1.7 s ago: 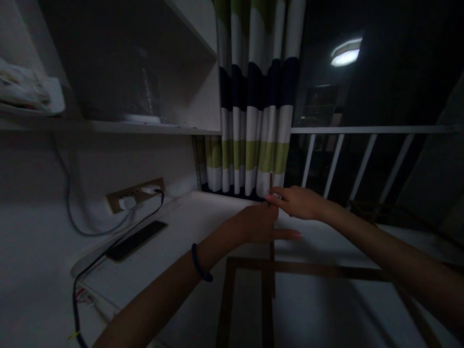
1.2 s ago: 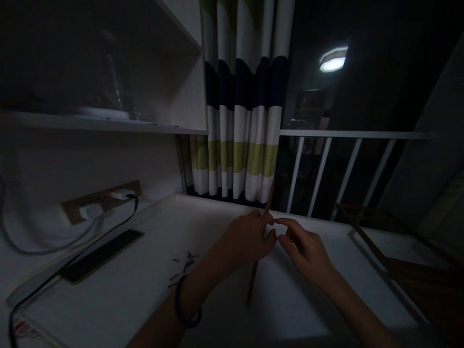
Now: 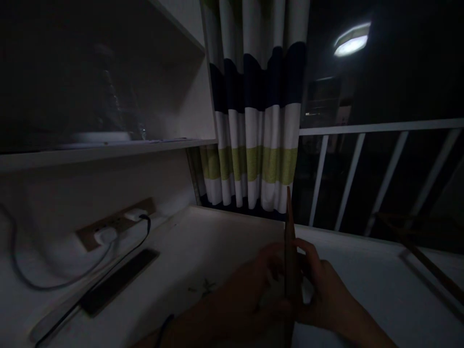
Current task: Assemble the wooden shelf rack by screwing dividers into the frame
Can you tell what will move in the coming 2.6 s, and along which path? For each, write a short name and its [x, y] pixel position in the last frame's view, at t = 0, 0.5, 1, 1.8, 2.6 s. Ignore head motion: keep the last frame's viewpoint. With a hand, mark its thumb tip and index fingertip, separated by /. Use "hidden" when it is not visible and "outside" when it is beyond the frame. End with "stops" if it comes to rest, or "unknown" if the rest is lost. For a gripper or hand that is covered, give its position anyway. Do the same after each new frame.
wooden divider panel: [291, 266] [306, 292] [285, 285] hidden [253, 290]
left hand: [289, 312]/[289, 257] outside outside/[221, 340] [229, 330]/[216, 305] [223, 302]/[216, 298]
right hand: [290, 299]/[289, 243] [293, 294]/[295, 254] [278, 285]/[280, 254] unknown

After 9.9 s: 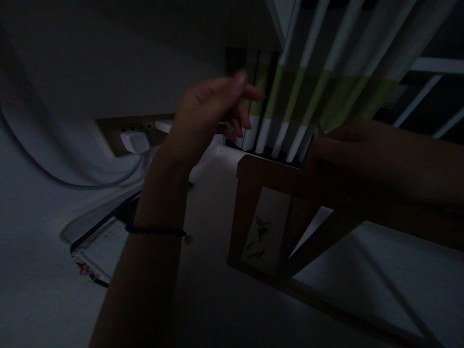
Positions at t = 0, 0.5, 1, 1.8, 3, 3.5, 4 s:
wooden divider panel: [313, 222] [314, 222] [313, 223] [314, 223] [340, 229] [337, 222] [335, 223]
wooden rack side frame: [341, 246] [350, 253] [347, 257] [349, 258] [359, 267] [355, 265] [368, 273]
left hand: [239, 87]/[261, 106] [242, 221]/[246, 214] [247, 221]/[247, 217] [249, 224]/[249, 217] [359, 233]/[336, 236] [367, 221]/[332, 220] [378, 217]/[332, 216]

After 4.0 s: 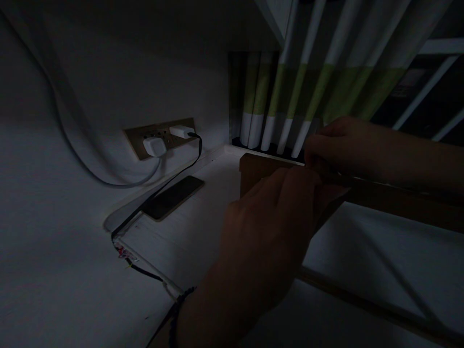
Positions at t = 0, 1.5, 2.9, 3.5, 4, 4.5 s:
wooden divider panel: [326, 208] [313, 188] [312, 196] [311, 195] [310, 192] [314, 193]
wooden rack side frame: [344, 242] [359, 225] [387, 226] [398, 222] [382, 223] [382, 237]
left hand: [339, 194]/[312, 197] [335, 212]/[326, 165] [322, 203]/[330, 166] [342, 226]/[339, 182] [335, 226]/[333, 190] [327, 214]/[321, 186]
right hand: [303, 147]/[313, 167] [304, 149]/[312, 171] [302, 147]/[312, 168] [303, 150]/[309, 169] [305, 145]/[299, 168] [307, 148]/[313, 170]

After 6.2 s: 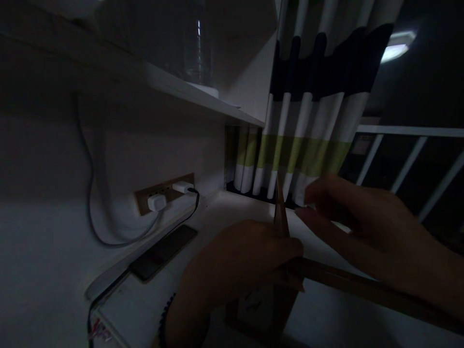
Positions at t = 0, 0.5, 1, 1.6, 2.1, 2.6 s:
wooden divider panel: [284, 246] [282, 239] [282, 235] [283, 233] [283, 233] [287, 232]
wooden rack side frame: [326, 309] [314, 301] [298, 312] [308, 312] [313, 306] [300, 288]
left hand: [299, 289]/[290, 267] [283, 270]/[294, 265] [286, 269]/[288, 265] [290, 276]/[299, 270] [289, 276]/[296, 269] [278, 300]/[298, 240]
right hand: [301, 218]/[304, 216] [328, 303]/[291, 293] [305, 274]/[292, 276] [297, 270]/[289, 232] [284, 285]/[279, 259] [284, 285]/[279, 262]

